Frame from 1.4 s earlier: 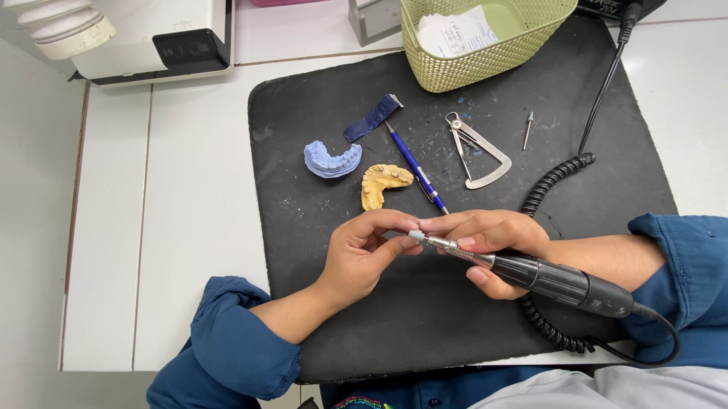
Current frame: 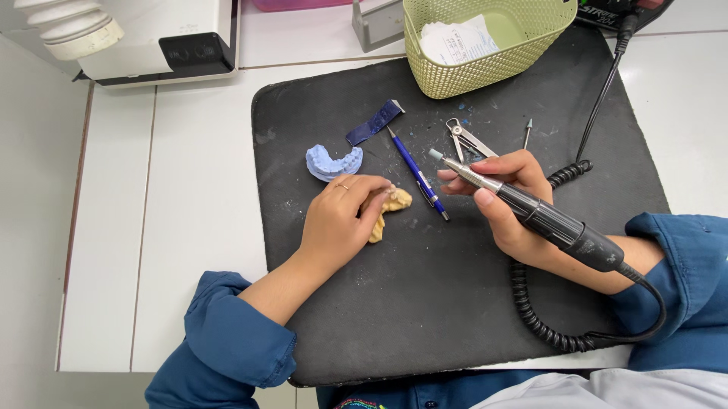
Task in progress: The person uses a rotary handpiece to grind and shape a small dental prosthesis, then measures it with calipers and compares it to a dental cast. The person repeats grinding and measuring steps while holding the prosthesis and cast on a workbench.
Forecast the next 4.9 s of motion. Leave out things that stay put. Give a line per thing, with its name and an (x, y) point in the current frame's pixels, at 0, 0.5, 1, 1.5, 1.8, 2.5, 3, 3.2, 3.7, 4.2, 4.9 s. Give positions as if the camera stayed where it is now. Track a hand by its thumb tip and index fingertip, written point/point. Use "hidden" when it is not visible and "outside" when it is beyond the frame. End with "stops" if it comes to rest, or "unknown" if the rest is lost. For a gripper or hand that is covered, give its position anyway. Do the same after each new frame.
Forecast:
black rotary handpiece: (537, 215) (531, 207) (530, 210) (531, 213) (529, 214) (529, 219) (522, 218) (521, 220) (515, 218) stops
yellow dental cast: (384, 207) (391, 241) (391, 243) (394, 244) (390, 244) (393, 247) (400, 244) (390, 245) (387, 269) (390, 265) (387, 262)
small tooth-colored dental prosthesis: (390, 191) (382, 225) (382, 227) (388, 226) (387, 225) (393, 231) (395, 253) (383, 257) (383, 268) (384, 280) (387, 274)
left hand: (386, 195)/(384, 186) (383, 230)/(379, 224) (388, 227)/(382, 223) (383, 229)/(378, 237) (376, 228)/(380, 235) (392, 242)/(376, 230) (401, 262)/(386, 238) (392, 261)/(376, 243) (396, 292)/(385, 286) (395, 282)/(375, 268) (392, 281)/(378, 261)
right hand: (480, 193)/(480, 169) (482, 186)/(481, 164) (478, 189)/(477, 167) (478, 193)/(475, 170) (476, 194)/(473, 172) (471, 193)/(465, 179) (471, 196)/(465, 179) stops

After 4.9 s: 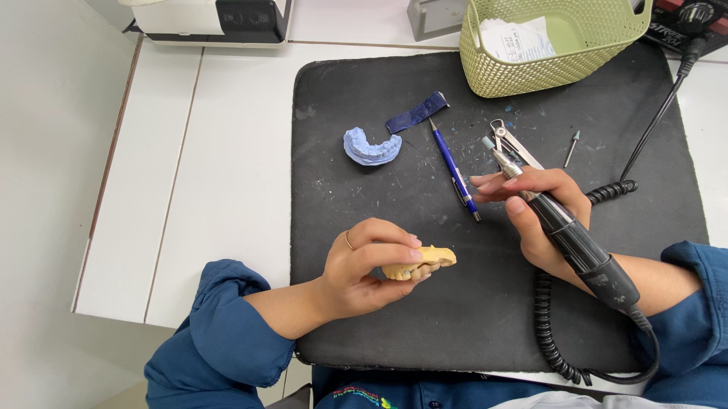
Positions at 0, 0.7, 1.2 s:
yellow dental cast: (422, 259) (406, 238) (403, 234)
small tooth-colored dental prosthesis: (421, 272) (416, 236) (411, 230)
left hand: (423, 279)/(415, 257) (414, 247)/(407, 221) (411, 242)/(412, 210)

